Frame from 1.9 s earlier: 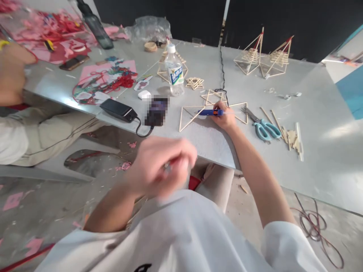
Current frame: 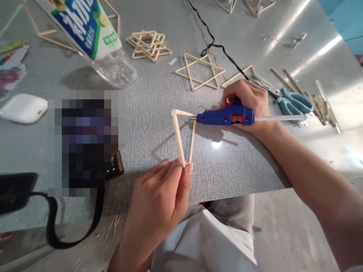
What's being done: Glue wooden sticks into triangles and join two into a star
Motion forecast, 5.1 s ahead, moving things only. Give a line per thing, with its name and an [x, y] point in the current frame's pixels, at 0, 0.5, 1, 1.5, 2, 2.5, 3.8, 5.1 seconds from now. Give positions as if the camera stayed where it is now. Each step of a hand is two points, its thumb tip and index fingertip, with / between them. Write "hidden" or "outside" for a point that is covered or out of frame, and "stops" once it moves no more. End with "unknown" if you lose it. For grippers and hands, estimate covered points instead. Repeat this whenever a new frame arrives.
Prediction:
blue hot glue gun: [230, 116] [233, 111] [232, 112] [252, 111] [250, 117] stops
wooden stick triangle: [184, 132] [179, 133] [184, 139] [229, 148] [220, 145] stops
left hand: [189, 169]/[188, 185] [187, 169]/[191, 183] [189, 171]/[193, 182] [223, 174]/[225, 187] [220, 173]/[231, 176] [219, 173]/[231, 174] [220, 173]/[231, 175] [222, 172]/[230, 175]
right hand: [216, 108]/[219, 102] [218, 104]/[223, 100] [222, 106]/[224, 101] [248, 104]/[252, 98] [244, 105]/[245, 105] [248, 100]/[246, 104] [246, 101]/[249, 105] [248, 101]/[249, 106]

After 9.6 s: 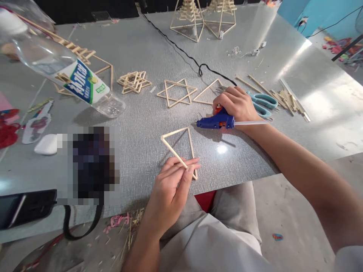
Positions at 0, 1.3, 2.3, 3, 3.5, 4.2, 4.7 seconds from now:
blue hot glue gun: [218, 122] [223, 117] [227, 112] [235, 103] [245, 89] [252, 85] [253, 94]
wooden stick triangle: [182, 148] [164, 147] [146, 158] [193, 177] [221, 158] [225, 140] [219, 131]
left hand: [191, 171]/[203, 169] [156, 166]/[160, 189] [128, 178]/[121, 199] [169, 195]/[164, 218] [202, 176]/[209, 188] [214, 141]/[217, 150] [205, 134]/[212, 130]
right hand: [214, 110]/[216, 111] [215, 111]/[220, 108] [217, 107]/[224, 105] [218, 101]/[230, 99] [229, 90]/[236, 89] [232, 85]/[239, 89] [234, 91]/[240, 96]

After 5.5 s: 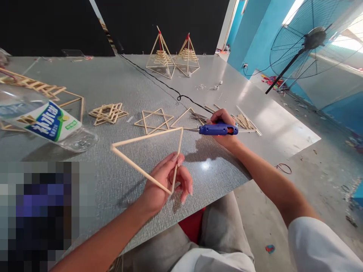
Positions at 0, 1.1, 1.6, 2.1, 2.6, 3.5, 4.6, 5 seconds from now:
blue hot glue gun: [220, 129] [231, 127] [231, 127] [217, 135] [218, 135] [218, 136] [214, 135] [218, 130]
wooden stick triangle: [155, 156] [199, 162] [199, 162] [162, 161] [190, 167] [203, 162] [164, 164] [154, 154]
left hand: [181, 157]/[178, 168] [187, 165]/[189, 168] [185, 159]/[187, 166] [183, 155]/[184, 165] [184, 158]/[187, 168] [185, 157]/[188, 166] [184, 155]/[187, 165] [180, 156]/[185, 166]
right hand: [205, 122]/[213, 123] [216, 116]/[222, 118] [214, 117]/[221, 119] [208, 126]/[211, 126] [209, 126]/[212, 125] [208, 124]/[212, 126] [205, 126]/[210, 127] [207, 122]/[214, 123]

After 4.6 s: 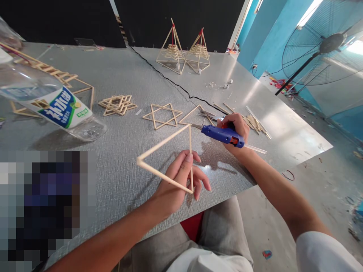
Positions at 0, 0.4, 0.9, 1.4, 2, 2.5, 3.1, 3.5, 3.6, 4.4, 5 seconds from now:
blue hot glue gun: [225, 134] [230, 129] [251, 131] [244, 138] [243, 139] [243, 139] [243, 139] [243, 139] [244, 139] [253, 127] [264, 115]
wooden stick triangle: [174, 159] [165, 149] [159, 156] [162, 163] [162, 164] [163, 164] [161, 164] [159, 164] [159, 164] [160, 163] [172, 152]
left hand: [195, 152]/[196, 163] [191, 153]/[196, 163] [190, 167]/[175, 185] [189, 177]/[177, 191] [190, 180]/[178, 194] [193, 179]/[180, 193] [193, 177]/[179, 194] [192, 176]/[179, 192] [192, 176]/[179, 192] [193, 172]/[178, 190] [190, 157]/[183, 175]
right hand: [217, 124]/[221, 126] [219, 120]/[226, 122] [229, 123]/[235, 123] [224, 132]/[228, 129] [222, 133]/[229, 130] [221, 132]/[228, 130] [221, 133]/[229, 130] [222, 133]/[229, 130] [222, 133]/[229, 130] [228, 122]/[234, 121] [239, 107]/[244, 114]

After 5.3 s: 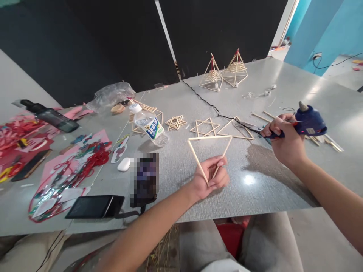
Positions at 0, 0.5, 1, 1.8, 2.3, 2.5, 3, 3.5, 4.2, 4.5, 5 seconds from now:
blue hot glue gun: [307, 123] [302, 123] [298, 123] [272, 147] [262, 150] [264, 149] [287, 132] [294, 128] [299, 126] [298, 125] [268, 146]
wooden stick triangle: [209, 154] [221, 145] [225, 144] [204, 141] [209, 142] [215, 135] [218, 134] [224, 135] [203, 165] [215, 150] [216, 138]
left hand: [221, 158]/[219, 169] [218, 145]/[214, 151] [223, 146]/[217, 150] [220, 149]/[221, 148] [217, 144]/[217, 148] [214, 145]/[216, 151] [209, 144]/[211, 153] [213, 146]/[215, 156] [215, 144]/[215, 153] [210, 140]/[214, 147] [214, 155]/[221, 157]
right hand: [273, 119]/[282, 125] [271, 119]/[280, 124] [267, 120]/[276, 124] [249, 140]/[261, 139] [250, 147]/[254, 144] [251, 146]/[256, 143] [262, 132]/[268, 131] [265, 128]/[271, 128] [267, 127]/[276, 129] [268, 126]/[275, 129] [255, 141]/[262, 139]

